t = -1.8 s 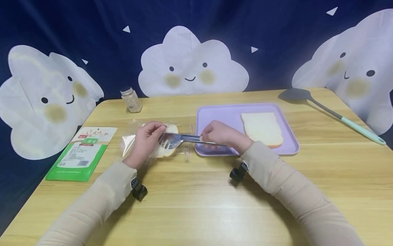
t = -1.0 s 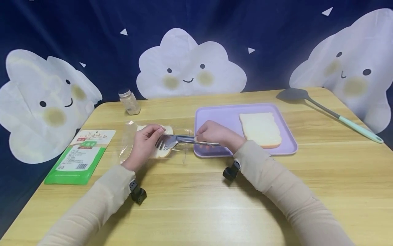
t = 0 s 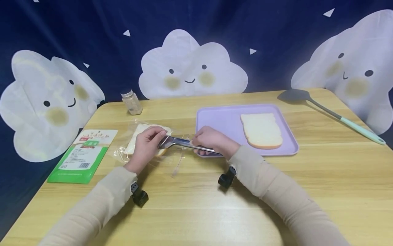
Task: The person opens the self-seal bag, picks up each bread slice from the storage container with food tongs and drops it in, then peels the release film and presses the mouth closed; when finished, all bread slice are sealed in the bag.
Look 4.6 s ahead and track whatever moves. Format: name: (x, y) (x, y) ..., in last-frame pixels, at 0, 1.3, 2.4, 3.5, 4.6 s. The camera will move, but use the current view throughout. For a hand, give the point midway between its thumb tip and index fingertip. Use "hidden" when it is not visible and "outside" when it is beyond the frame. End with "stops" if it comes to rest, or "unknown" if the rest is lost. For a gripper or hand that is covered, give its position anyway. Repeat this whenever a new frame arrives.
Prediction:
left hand: (164, 133) (161, 130) (151, 125) (146, 120) (154, 126)
right hand: (190, 147) (188, 149) (190, 151) (197, 145) (201, 144)

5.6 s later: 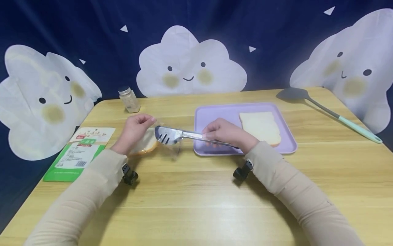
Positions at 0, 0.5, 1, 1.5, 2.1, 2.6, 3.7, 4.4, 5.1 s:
metal food tongs: (193, 136) (197, 127) (203, 132) (196, 135) (189, 133) (186, 133) (185, 136) (209, 123) (292, 117)
white bread slice: (141, 140) (145, 141) (147, 139) (146, 140) (148, 137) (150, 136) (153, 136) (146, 139) (145, 139)
right hand: (202, 139) (210, 133) (215, 137) (204, 138) (197, 134) (195, 134) (192, 132) (217, 123) (304, 124)

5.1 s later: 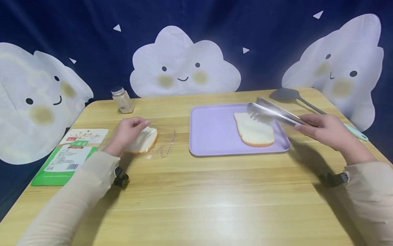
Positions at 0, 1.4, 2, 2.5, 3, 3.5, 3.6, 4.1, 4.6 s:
metal food tongs: (285, 117) (295, 131) (301, 120) (299, 103) (290, 103) (279, 108) (279, 109) (276, 114) (279, 119)
white bread slice: (254, 129) (254, 130) (258, 121) (260, 111) (253, 113) (248, 117) stops
right hand: (296, 123) (301, 135) (308, 125) (310, 115) (300, 113) (292, 115) (292, 116) (290, 118) (290, 126)

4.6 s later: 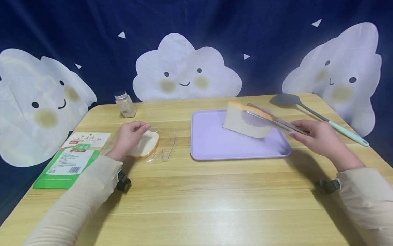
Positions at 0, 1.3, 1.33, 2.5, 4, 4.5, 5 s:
metal food tongs: (279, 123) (236, 137) (233, 138) (207, 144) (219, 149) (216, 158) (213, 160)
clear self-seal bag: (148, 144) (144, 143) (145, 143) (143, 143) (145, 146) (144, 150) (142, 151)
white bread slice: (248, 121) (205, 127) (201, 128) (179, 136) (185, 140) (180, 152) (176, 156)
left hand: (147, 126) (142, 123) (143, 123) (141, 127) (145, 129) (150, 133) (152, 138)
right hand: (291, 130) (247, 144) (244, 145) (215, 150) (225, 154) (223, 163) (219, 164)

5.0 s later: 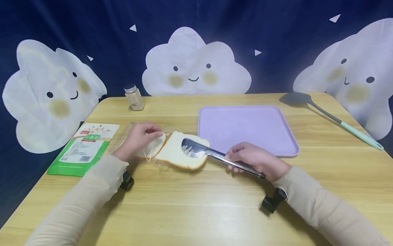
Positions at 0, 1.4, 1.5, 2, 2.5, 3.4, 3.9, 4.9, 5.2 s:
metal food tongs: (220, 156) (213, 147) (212, 147) (208, 147) (205, 143) (190, 145) (183, 142) (185, 136) (194, 136)
clear self-seal bag: (150, 145) (151, 143) (150, 143) (152, 142) (152, 141) (157, 142) (157, 143) (157, 136) (158, 137)
white bread slice: (148, 143) (146, 145) (145, 145) (143, 146) hidden hidden (151, 145) (162, 142) (160, 144)
white bread slice: (182, 151) (178, 144) (177, 144) (173, 144) (171, 140) (161, 144) (158, 143) (157, 135) (156, 137)
left hand: (160, 132) (160, 127) (161, 127) (159, 125) (160, 125) (164, 124) (167, 125) (156, 115) (156, 116)
right hand: (226, 161) (221, 151) (220, 151) (214, 150) (209, 149) (193, 146) (185, 145) (186, 138) (201, 139)

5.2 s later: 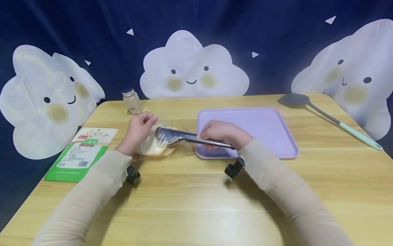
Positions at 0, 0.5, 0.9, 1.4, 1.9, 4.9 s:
metal food tongs: (193, 139) (220, 137) (235, 136) (260, 135) (288, 135) hidden
left hand: (154, 119) (159, 122) (165, 126) (166, 128) (167, 129) (163, 122)
right hand: (199, 142) (226, 141) (243, 139) (266, 140) (295, 142) unknown

